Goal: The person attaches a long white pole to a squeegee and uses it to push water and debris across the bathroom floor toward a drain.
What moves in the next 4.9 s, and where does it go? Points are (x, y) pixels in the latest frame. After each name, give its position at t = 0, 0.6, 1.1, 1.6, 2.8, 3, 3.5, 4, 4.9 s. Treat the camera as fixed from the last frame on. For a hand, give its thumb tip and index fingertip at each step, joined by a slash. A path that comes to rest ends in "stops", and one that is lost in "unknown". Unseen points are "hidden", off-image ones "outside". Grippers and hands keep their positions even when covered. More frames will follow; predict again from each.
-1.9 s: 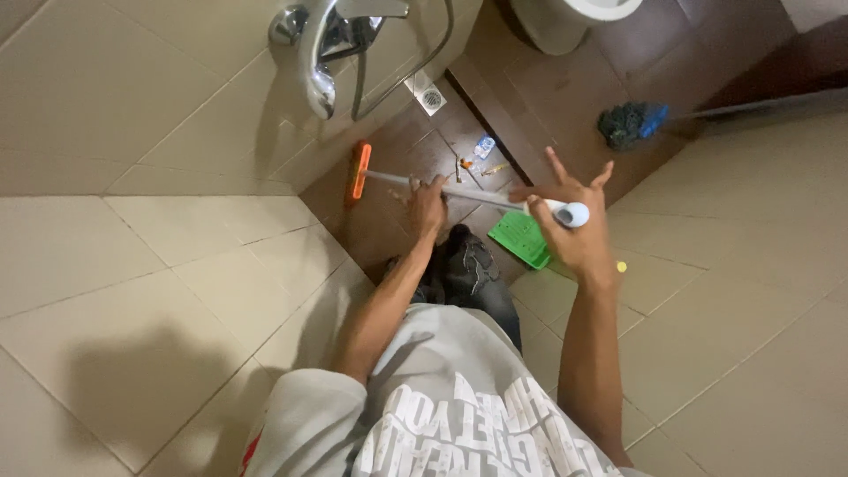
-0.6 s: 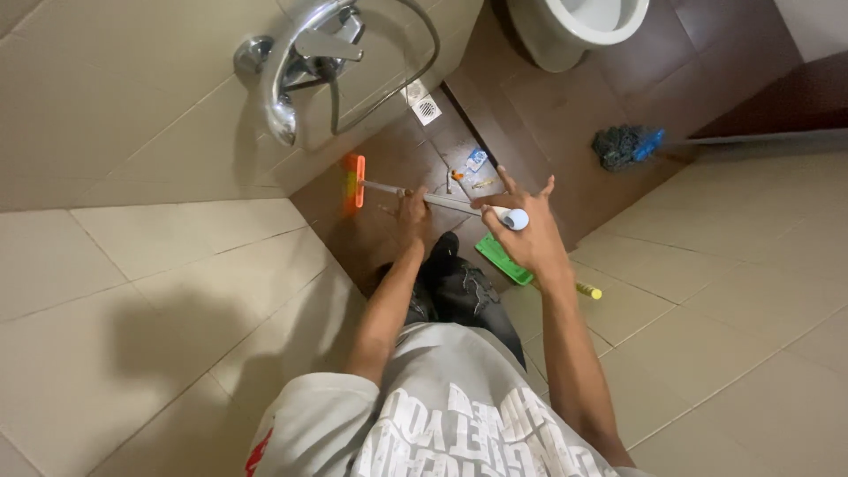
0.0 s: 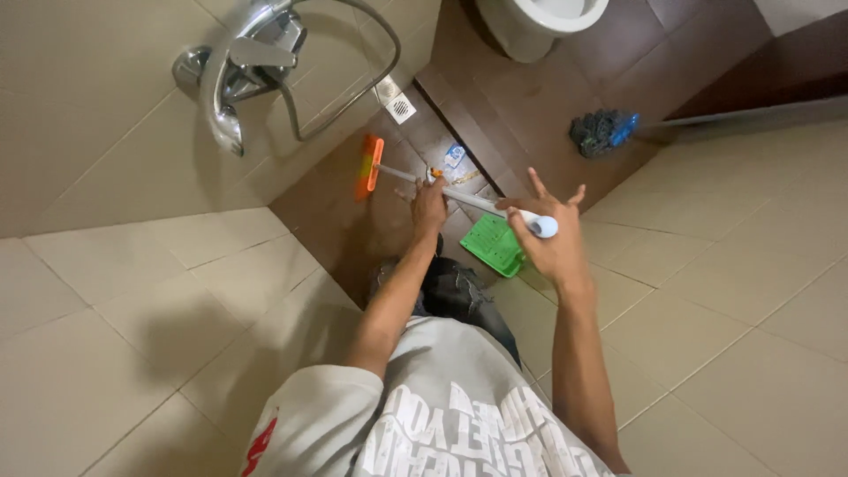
orange-headed squeegee broom with long white pole: (458, 195) (463, 183) (462, 187) (469, 184) (410, 161) (412, 166) (435, 203) (463, 240) (468, 288)
left hand: (440, 191)/(445, 183) (442, 175)/(448, 174) (443, 178)/(449, 176) (446, 183)/(457, 173) (407, 152)/(418, 153) (410, 157)/(413, 162) (429, 192)/(435, 190) (445, 211)/(454, 216) (448, 263)/(461, 260)
right hand: (509, 212)/(497, 208) (517, 208)/(504, 207) (514, 215)/(504, 207) (528, 202)/(514, 197) (419, 187)/(414, 178) (419, 196)/(416, 187) (449, 244)/(445, 235) (498, 309)/(490, 299) (519, 373)/(501, 357)

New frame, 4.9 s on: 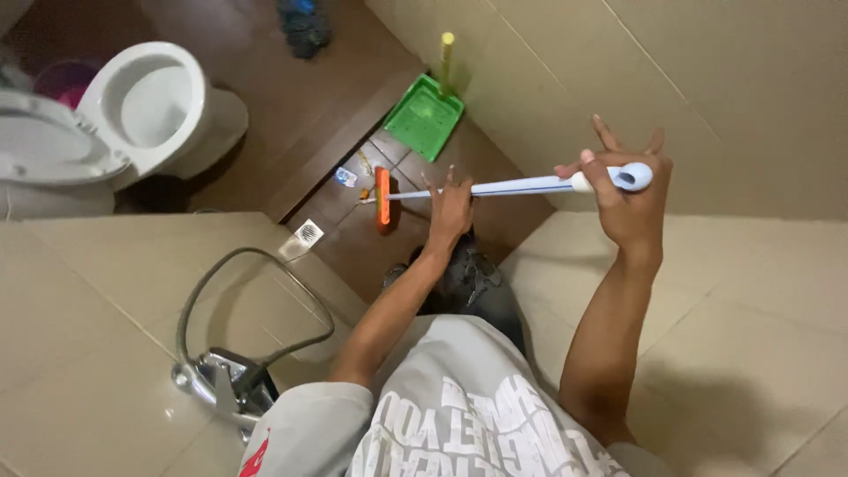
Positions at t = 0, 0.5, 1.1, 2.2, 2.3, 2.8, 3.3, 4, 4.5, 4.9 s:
orange-headed squeegee broom with long white pole: (497, 188) (551, 224) (633, 266) (637, 266) (629, 261) (604, 243) (587, 229) (552, 207) (548, 204) (550, 173)
left hand: (474, 198)/(470, 185) (516, 225)/(521, 214) (598, 258)/(601, 252) (602, 257)/(605, 254) (594, 250)/(599, 246) (573, 233)/(575, 232) (561, 224)/(569, 218) (538, 207)/(537, 201) (534, 209)/(531, 199) (545, 181)/(545, 168)
right hand: (583, 150)/(567, 168) (640, 223)/(624, 231) (722, 286)/(704, 288) (715, 299)/(703, 290) (705, 297)/(690, 289) (684, 268)/(664, 265) (638, 247)/(626, 246) (600, 211)/(582, 221) (610, 202)/(593, 218) (574, 187)/(572, 205)

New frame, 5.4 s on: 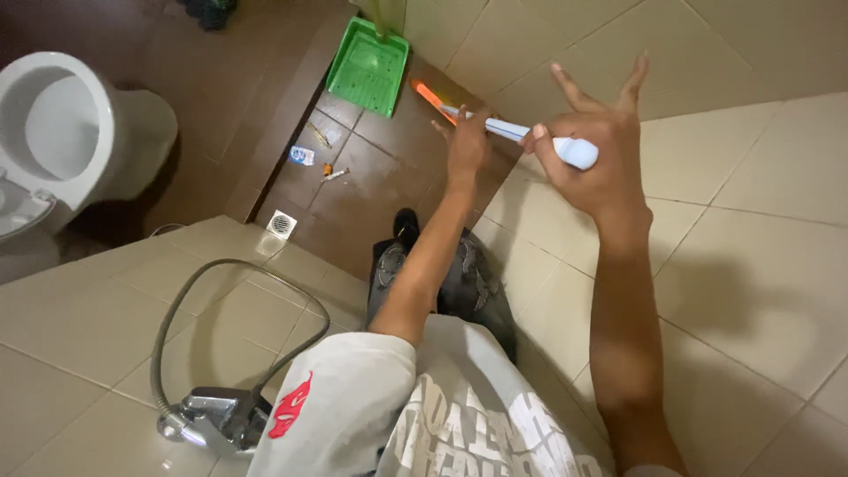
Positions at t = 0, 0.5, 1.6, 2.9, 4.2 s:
orange-headed squeegee broom with long white pole: (501, 127) (501, 148) (488, 203) (576, 278) (553, 256)
left hand: (487, 133)/(490, 115) (489, 149)/(490, 136) (470, 195)/(473, 182) (543, 253)/(545, 245) (525, 235)/(525, 230)
right hand: (537, 127)/(528, 150) (553, 133)/(538, 162) (552, 208)/(527, 232) (694, 335)/(649, 341) (644, 288)/(611, 294)

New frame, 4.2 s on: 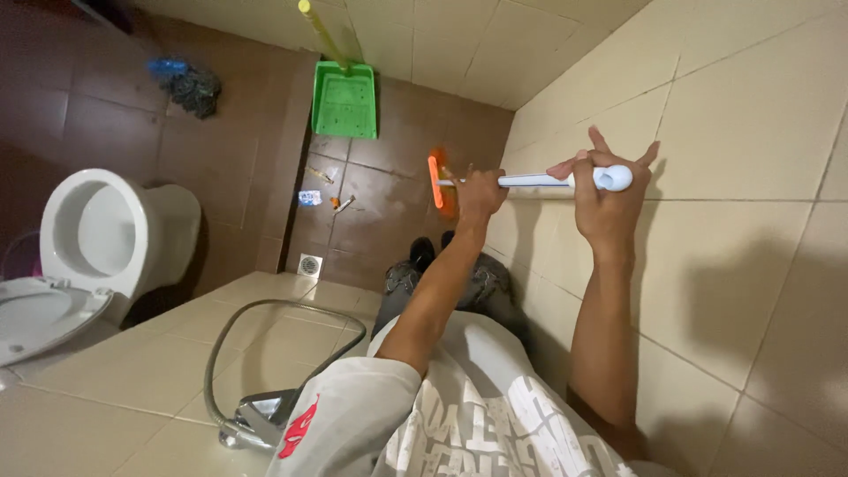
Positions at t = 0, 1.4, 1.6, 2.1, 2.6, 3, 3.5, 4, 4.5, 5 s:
orange-headed squeegee broom with long white pole: (522, 180) (439, 201) (443, 199) (493, 194) (542, 207) (544, 211) (509, 210) (552, 222) (535, 215) (516, 206)
left hand: (505, 183)/(505, 179) (425, 200)/(423, 195) (432, 200)/(427, 194) (482, 197)/(478, 195) (535, 207)/(532, 207) (538, 207)/(529, 207) (502, 212)/(493, 207) (540, 223)/(536, 215) (526, 216)/(520, 213) (509, 210)/(504, 204)
right hand: (581, 155)/(557, 174) (475, 193)/(465, 208) (481, 185)/(467, 192) (563, 179)/(540, 189) (592, 196)/(579, 203) (606, 189)/(578, 202) (576, 193)/(550, 207) (632, 195)/(604, 214) (609, 193)/(580, 211) (569, 184)/(541, 200)

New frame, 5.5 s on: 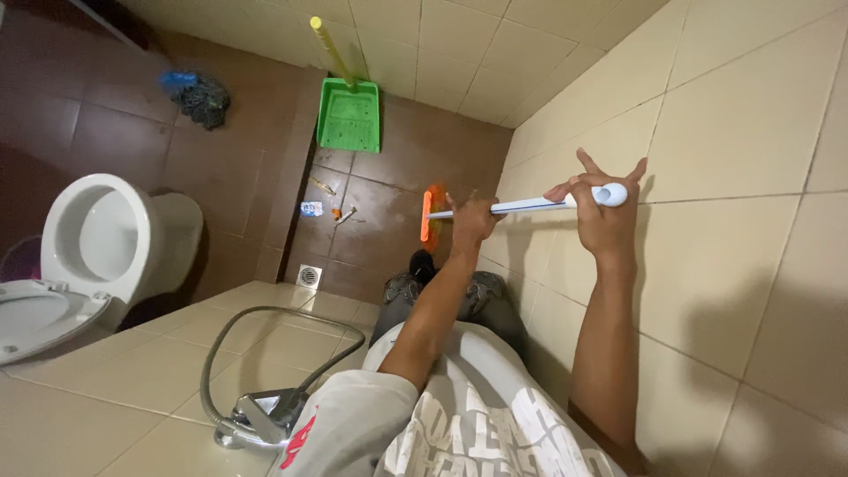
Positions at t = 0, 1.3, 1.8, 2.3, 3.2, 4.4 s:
orange-headed squeegee broom with long white pole: (515, 205) (484, 207) (497, 207) (543, 208) (529, 192) (506, 201)
left hand: (506, 213)/(501, 211) (465, 212)/(461, 206) (474, 214)/(476, 200) (536, 213)/(527, 210) (525, 197)/(516, 190) (502, 202)/(497, 195)
right hand: (576, 180)/(553, 198) (561, 187)/(540, 207) (578, 190)/(552, 209) (600, 188)/(575, 206) (579, 167)/(552, 193) (546, 196)/(525, 211)

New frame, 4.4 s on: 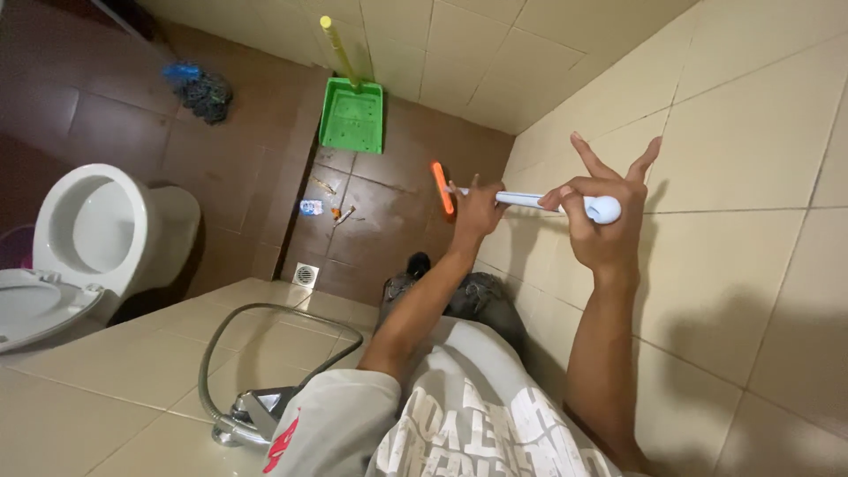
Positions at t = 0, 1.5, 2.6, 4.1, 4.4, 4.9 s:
orange-headed squeegee broom with long white pole: (517, 199) (501, 112) (474, 90) (458, 147) (457, 160) (462, 170)
left hand: (509, 202)/(504, 194) (503, 138)/(491, 138) (473, 104)/(471, 107) (453, 160)/(458, 159) (441, 169)/(447, 171) (453, 186)/(453, 172)
right hand: (566, 191)/(544, 204) (542, 39)/(537, 84) (492, 56)/(490, 89) (491, 77)/(480, 116) (506, 102)/(492, 137) (525, 102)/(503, 143)

